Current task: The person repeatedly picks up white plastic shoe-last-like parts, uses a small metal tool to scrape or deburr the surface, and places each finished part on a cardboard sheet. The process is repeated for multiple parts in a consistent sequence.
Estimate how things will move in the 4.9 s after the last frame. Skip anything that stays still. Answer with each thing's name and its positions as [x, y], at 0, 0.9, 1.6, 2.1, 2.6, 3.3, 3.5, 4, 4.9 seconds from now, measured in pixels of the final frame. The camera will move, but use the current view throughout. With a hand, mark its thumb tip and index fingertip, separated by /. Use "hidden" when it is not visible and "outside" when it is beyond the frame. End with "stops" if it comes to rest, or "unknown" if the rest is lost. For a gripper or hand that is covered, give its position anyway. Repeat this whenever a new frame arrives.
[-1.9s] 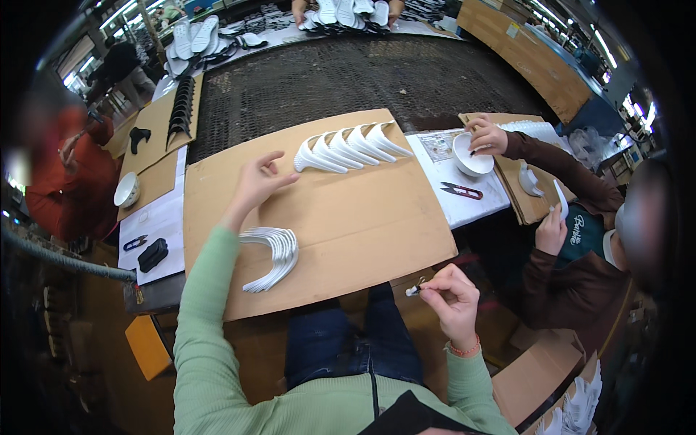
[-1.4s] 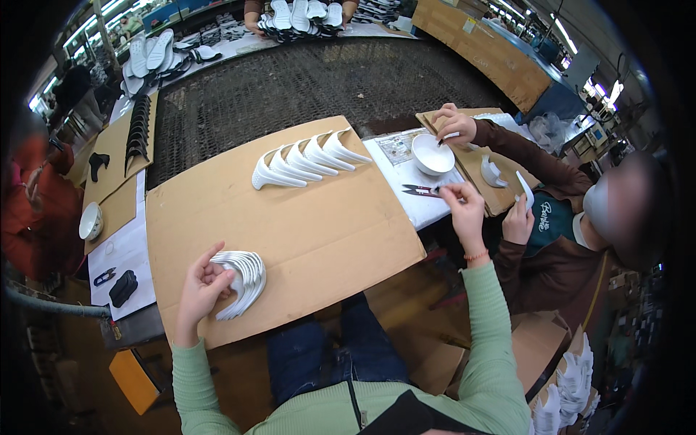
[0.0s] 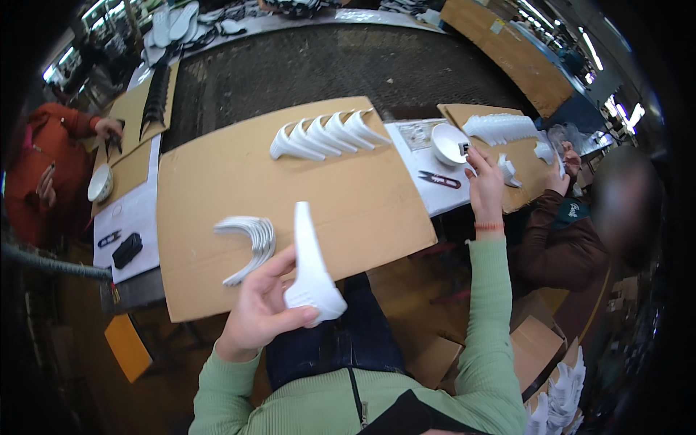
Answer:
black binder clip with small pad: [464, 149] [372, 324] [369, 323] [368, 317] [370, 303] [380, 281] [386, 273] [416, 279] [363, 288]
white U-shaped plastic heel piece: [312, 277] [354, 308] [350, 308] [351, 312] [354, 321] [363, 342] [363, 347] [348, 301] [343, 291]
left hand: [316, 315]/[309, 244] [351, 337]/[355, 270] [353, 343]/[348, 260] [351, 343]/[342, 257] [351, 353]/[346, 260] [350, 375]/[361, 275] [350, 377]/[363, 279] [338, 328]/[350, 310] [342, 315]/[354, 309]
right hand: [471, 154]/[469, 148] [379, 332]/[378, 328] [375, 329]/[375, 327] [376, 323]/[375, 320] [375, 312]/[379, 307] [384, 291]/[388, 289] [386, 282]/[394, 279] [422, 284]/[423, 277] [372, 297]/[373, 285]

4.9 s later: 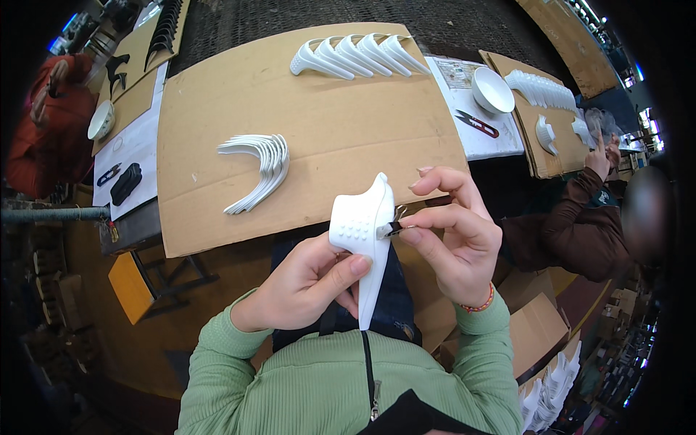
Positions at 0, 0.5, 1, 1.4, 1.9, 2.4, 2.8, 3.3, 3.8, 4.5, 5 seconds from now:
black binder clip with small pad: [393, 227] [390, 232] [386, 242] [383, 254] [377, 272] [374, 291] [418, 203] [348, 273] [374, 263] [405, 220] [426, 213]
white U-shaped plastic heel piece: [364, 228] [362, 229] [359, 221] [355, 215] [346, 208] [339, 200] [351, 205] [323, 185] [228, 71] [242, 89] [290, 71]
left hand: [363, 258]/[378, 252] [360, 253]/[376, 254] [355, 243]/[375, 247] [351, 234]/[373, 241] [342, 222]/[365, 231] [335, 213]/[358, 221] [335, 230]/[362, 225] [310, 208]/[343, 197] [224, 85]/[233, 77] [243, 108]/[237, 88] [286, 89]/[280, 70]
right hand: [403, 240]/[406, 225] [400, 244]/[403, 229] [398, 252]/[399, 238] [396, 265]/[399, 249] [390, 285]/[393, 270] [389, 303]/[392, 289] [418, 225]/[425, 208] [366, 280]/[368, 270] [381, 270]/[385, 258] [413, 226]/[419, 221] [434, 217]/[439, 210]

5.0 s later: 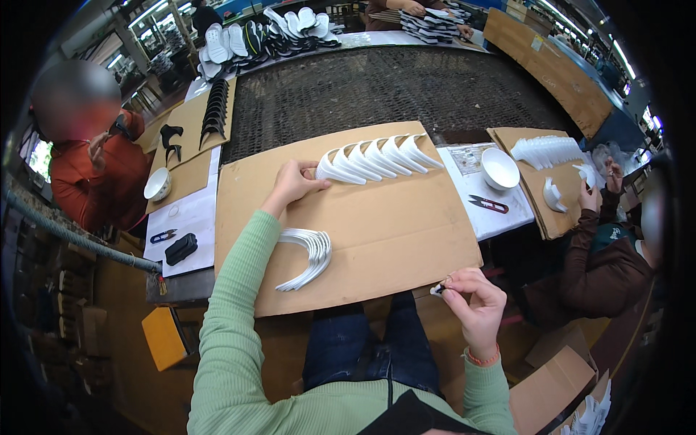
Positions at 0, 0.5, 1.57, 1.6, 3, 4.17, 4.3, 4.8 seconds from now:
black binder clip with small pad: [438, 289] [511, 170] [512, 161] [514, 162] [411, 344] [411, 326] [413, 322] [423, 306]
white U-shaped plastic heel piece: [309, 252] [309, 252] [232, 254] [237, 257] [393, 328] [392, 339] [393, 342] [397, 360]
left hand: [326, 187]/[320, 168] [311, 244]/[301, 215] [248, 272]/[235, 238] [253, 275]/[240, 238] [389, 351]/[399, 281] [386, 363]/[394, 279] [385, 369]/[397, 282] [383, 381]/[404, 292]
right hand: [445, 292]/[449, 286] [512, 172]/[513, 172] [514, 164]/[512, 164] [517, 161]/[514, 161] [414, 349]/[416, 346] [413, 334]/[419, 330] [415, 330]/[421, 326] [422, 315]/[425, 313]

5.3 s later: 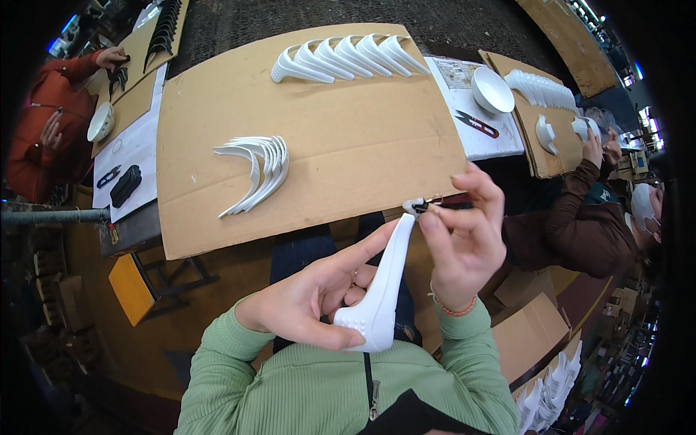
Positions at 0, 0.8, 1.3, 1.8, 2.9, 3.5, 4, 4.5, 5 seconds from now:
black binder clip with small pad: [419, 206] [388, 233] [385, 222] [379, 230] [376, 251] [375, 270] [371, 288] [429, 207] [370, 242]
white U-shaped plastic heel piece: [377, 307] [358, 241] [358, 235] [357, 235] [347, 223] [336, 214] [328, 208] [335, 213] [327, 211]
left hand: [359, 337]/[386, 225] [353, 263]/[375, 236] [357, 261]/[374, 248] [355, 260]/[371, 259] [348, 239]/[368, 249] [346, 230]/[365, 242] [341, 222]/[362, 233] [334, 233]/[362, 236] [323, 236]/[359, 230]
right hand: [423, 219]/[434, 215] [398, 246]/[402, 230] [394, 228]/[398, 214] [390, 235]/[393, 224] [387, 258]/[391, 246] [389, 276]/[389, 267] [388, 295]/[385, 285] [436, 217]/[438, 211] [375, 245]/[379, 237]

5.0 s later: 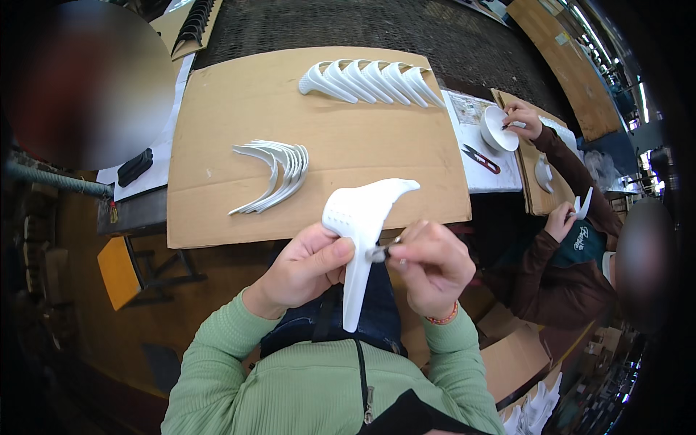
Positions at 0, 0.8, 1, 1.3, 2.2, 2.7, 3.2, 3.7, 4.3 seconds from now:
black binder clip with small pad: [381, 253] [391, 269] [391, 263] [392, 253] [448, 216] [508, 130] [509, 130] [509, 130] [412, 259]
white U-shaped plastic heel piece: [357, 217] [247, 74] [252, 88] [246, 102] [295, 85] stops
white U-shaped plastic heel piece: [273, 170] [273, 170] [273, 170] [273, 170] [273, 170] [268, 173] [195, 175] [263, 192] [368, 245]
left hand: [340, 243]/[372, 242] [253, 88]/[260, 84] [252, 107]/[255, 102] [243, 124]/[239, 101] [289, 105]/[275, 80] [269, 167]/[267, 148] [200, 194]/[186, 163] [269, 229]/[267, 185] [369, 280]/[380, 195]
right hand: [384, 258]/[391, 249] [395, 269]/[400, 263] [397, 265]/[402, 258] [398, 256]/[402, 251] [456, 216]/[460, 214] [509, 131]/[510, 131] [498, 135]/[498, 133] [512, 128]/[511, 127] [415, 269]/[424, 255]

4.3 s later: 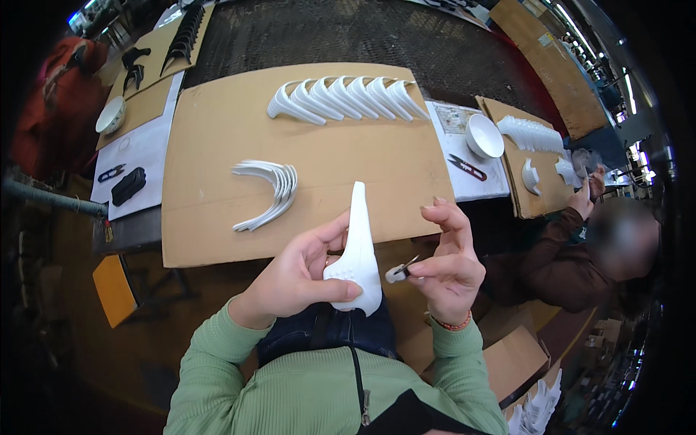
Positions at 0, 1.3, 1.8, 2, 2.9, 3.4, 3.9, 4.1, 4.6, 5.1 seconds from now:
black binder clip with small pad: [400, 272] [378, 291] [379, 278] [381, 273] [397, 245] [422, 224] [384, 248] [379, 248] [378, 251] [377, 258]
white U-shaped plastic heel piece: [357, 261] [356, 277] [356, 280] [356, 284] [364, 314] [360, 297] [354, 251] [354, 255] [356, 251] [354, 248]
left hand: [359, 293]/[367, 211] [361, 316]/[365, 215] [360, 315]/[363, 211] [358, 320]/[363, 215] [355, 347]/[376, 238] [350, 330]/[375, 253] [349, 267]/[364, 257] [355, 282]/[368, 265] [355, 276]/[368, 269] [353, 268]/[367, 267]
right hand: [403, 281]/[411, 267] [381, 298]/[384, 297] [383, 287]/[387, 285] [383, 283]/[389, 280] [396, 256]/[406, 253] [426, 234]/[431, 229] [390, 258]/[395, 246] [386, 256]/[391, 244] [386, 258]/[389, 250] [385, 265]/[390, 257]

